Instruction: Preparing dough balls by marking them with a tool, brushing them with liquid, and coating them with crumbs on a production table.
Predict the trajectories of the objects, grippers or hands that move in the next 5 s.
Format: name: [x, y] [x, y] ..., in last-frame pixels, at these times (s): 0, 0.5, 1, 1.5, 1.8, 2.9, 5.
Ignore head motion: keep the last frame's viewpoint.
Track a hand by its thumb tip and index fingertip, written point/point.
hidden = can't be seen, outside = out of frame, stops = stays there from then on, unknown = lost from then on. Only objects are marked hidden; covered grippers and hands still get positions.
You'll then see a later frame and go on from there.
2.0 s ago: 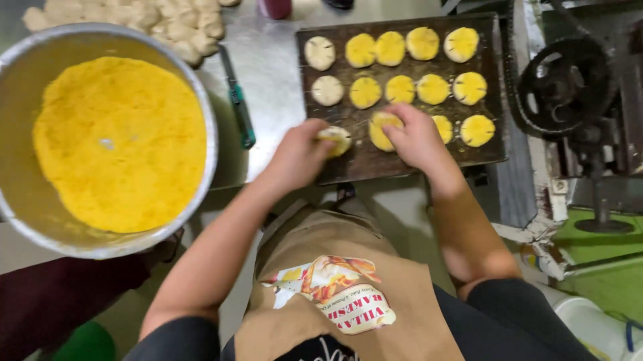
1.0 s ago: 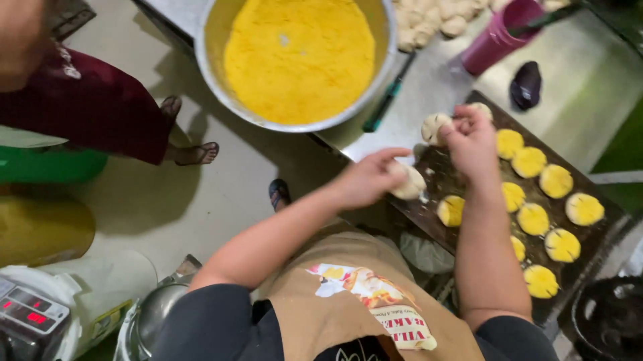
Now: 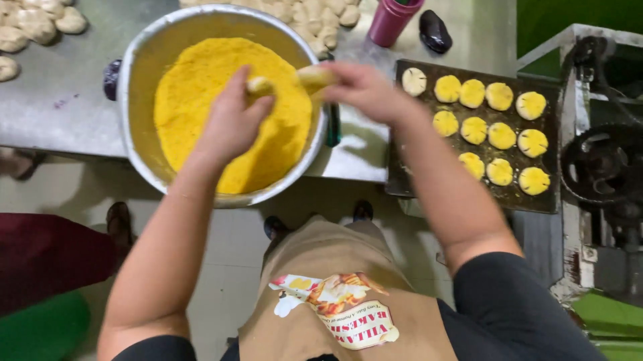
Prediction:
scored dough round: [258, 87] [420, 162] [411, 159] [411, 159] [411, 159] [411, 159] hidden
scored dough round: [313, 77] [409, 130] [414, 121] [414, 121] [414, 121] [414, 121] hidden
scored dough round: [414, 81] [414, 81] [411, 88] [299, 108] [209, 124] [427, 76] hidden
left hand: [271, 103]/[246, 70] [421, 165]/[419, 159] [380, 184]/[366, 164] [259, 238]/[243, 225] [231, 238]/[220, 226] [388, 177]/[377, 169] unknown
right hand: [318, 101]/[309, 72] [408, 132]/[404, 120] [409, 88]/[414, 81] [221, 129]/[208, 116] [207, 153]/[208, 129] [481, 99]/[489, 76] [600, 195]/[578, 194]

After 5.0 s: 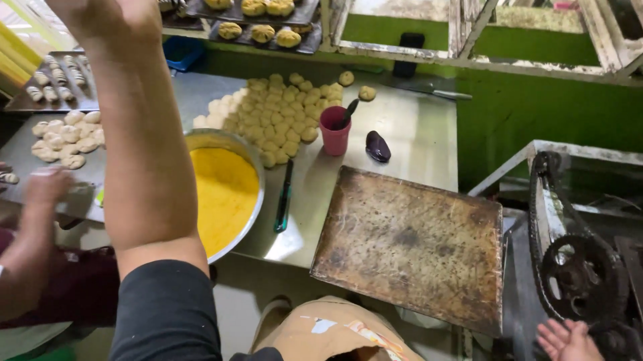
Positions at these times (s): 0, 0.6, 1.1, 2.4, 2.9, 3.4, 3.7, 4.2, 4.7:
teal and black utility knife: [284, 198] [284, 198] [284, 198] [284, 198] [294, 192] [346, 203] [392, 234] [382, 264] [438, 271]
pale dough ball: [368, 93] [368, 93] [368, 93] [331, 202] [288, 241] [299, 240] [305, 240] [316, 239] [306, 237]
pale dough ball: [347, 78] [347, 78] [347, 78] [343, 187] [329, 163] stops
right hand: [586, 321]/[566, 318] [534, 314]/[538, 314] [403, 123]/[408, 118] [340, 189]/[328, 168] [288, 187]/[298, 176] [338, 199]/[340, 187] [380, 233]/[380, 215] [377, 264]/[371, 254] [381, 252]/[374, 244]

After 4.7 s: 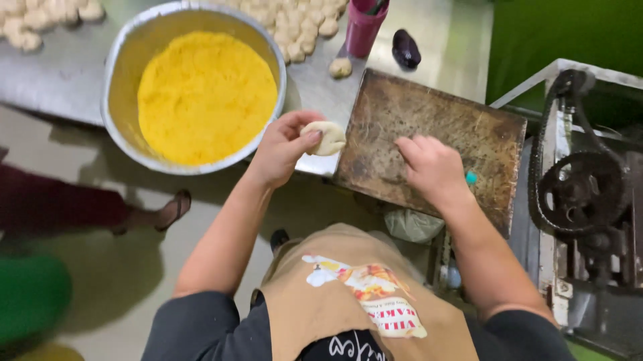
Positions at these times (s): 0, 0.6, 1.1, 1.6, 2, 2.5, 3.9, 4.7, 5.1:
teal and black utility knife: [464, 176] [423, 217] [436, 136] [472, 173] [422, 155] [434, 164] [424, 194] [380, 167] [447, 175]
pale dough ball: [325, 138] [322, 136] [353, 163] [363, 139] [371, 112] [377, 87] stops
pale dough ball: [341, 68] [341, 68] [341, 68] [341, 68] [341, 68] [342, 61] [318, 111] [310, 129] [336, 153]
left hand: [321, 134]/[320, 113] [316, 131]/[317, 119] [355, 164]/[362, 144] [366, 137]/[357, 130] [372, 102]/[360, 101] [342, 58]/[334, 49] [329, 74]/[311, 76] [318, 146]/[310, 137] [337, 148]/[330, 130]
right hand: [406, 156]/[399, 149] [371, 180]/[364, 171] [415, 141]/[405, 146] [415, 160]/[405, 155] [414, 149]/[408, 144] [434, 174]/[432, 173] [432, 208]/[425, 203] [382, 180]/[380, 174] [387, 166]/[377, 157]

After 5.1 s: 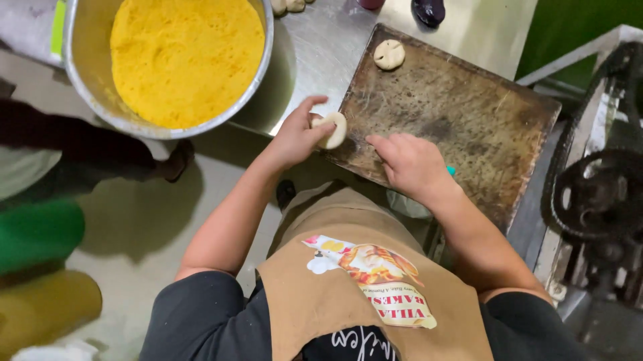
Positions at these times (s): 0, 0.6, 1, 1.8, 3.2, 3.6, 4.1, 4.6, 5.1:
worn brown baking tray: [444, 128] [444, 128] [444, 128] [444, 128] [444, 128] [444, 128] [444, 128] [436, 134] [457, 150]
teal and black utility knife: [448, 170] [420, 184] [395, 197] [459, 159] [311, 54] stops
pale dough ball: [389, 54] [389, 54] [389, 54] [389, 54] [385, 37] [391, 49] [392, 52] [411, 73] [411, 73]
pale dough ball: [330, 129] [312, 116] [292, 112] [303, 117] [296, 111] [379, 87] [374, 90] stops
left hand: [330, 125]/[325, 103] [315, 117]/[300, 98] [286, 103]/[282, 99] [299, 118]/[298, 95] [296, 113]/[293, 83] [379, 90]/[379, 67] [333, 126]/[319, 107] [341, 126]/[332, 102] [424, 49]/[419, 9]
right hand: [382, 153]/[373, 140] [384, 162]/[374, 146] [336, 156]/[327, 139] [388, 146]/[373, 128] [367, 52]/[382, 26] [445, 101]/[456, 82] [404, 55]/[403, 38] [479, 177]/[527, 183] [471, 197]/[475, 200]

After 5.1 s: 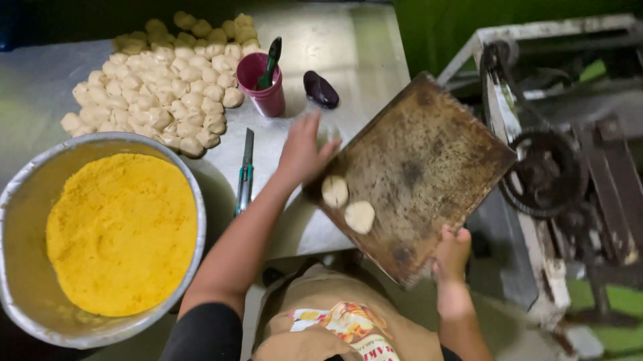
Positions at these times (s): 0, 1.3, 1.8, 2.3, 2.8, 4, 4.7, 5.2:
worn brown baking tray: [412, 178] [376, 90] stops
pink cup with brush: [262, 84] [263, 89] [286, 24] [266, 18] [273, 29] stops
dark purple filling lump: [320, 90] hidden [263, 171] [259, 177] [292, 202] [282, 155] stops
pale dough ball: hidden hidden hidden hidden hidden [224, 92] [324, 173] [311, 233]
small purple filling piece: hidden hidden hidden hidden hidden [372, 142] [323, 175] [312, 232]
left hand: [337, 145]/[317, 116] [330, 211]/[303, 194] [310, 150]/[276, 121] [308, 144]/[280, 116] [317, 194]/[297, 177] [256, 106]/[242, 101] [312, 185]/[309, 164] [308, 237]/[307, 227]
right hand: [445, 224]/[450, 222] [272, 99]/[273, 87] [288, 38]/[291, 26] [278, 21]/[279, 16] [327, 145]/[316, 129] [370, 140]/[369, 133] [323, 172]/[322, 162] [315, 231]/[306, 220]

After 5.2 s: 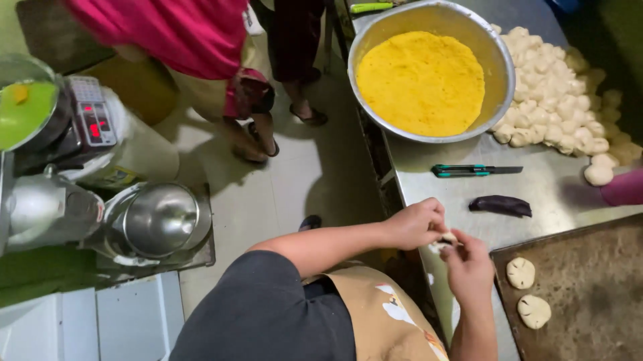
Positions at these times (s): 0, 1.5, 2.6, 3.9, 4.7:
dark purple filling lump: [500, 206] [500, 206] [515, 199] [529, 201] [529, 201]
pale dough ball: [444, 241] [443, 247] [563, 271] hidden [559, 269]
pale dough ball: hidden hidden hidden [532, 191] [603, 250]
small purple filling piece: hidden hidden hidden [582, 237] outside
left hand: [441, 237]/[450, 236] [446, 250]/[446, 238] [491, 202]/[501, 195] [532, 188]/[536, 179] [599, 251]/[616, 245]
right hand: [448, 244]/[455, 234] [452, 250]/[462, 239] [535, 219]/[541, 215] [581, 240]/[606, 217] outside/[539, 350]

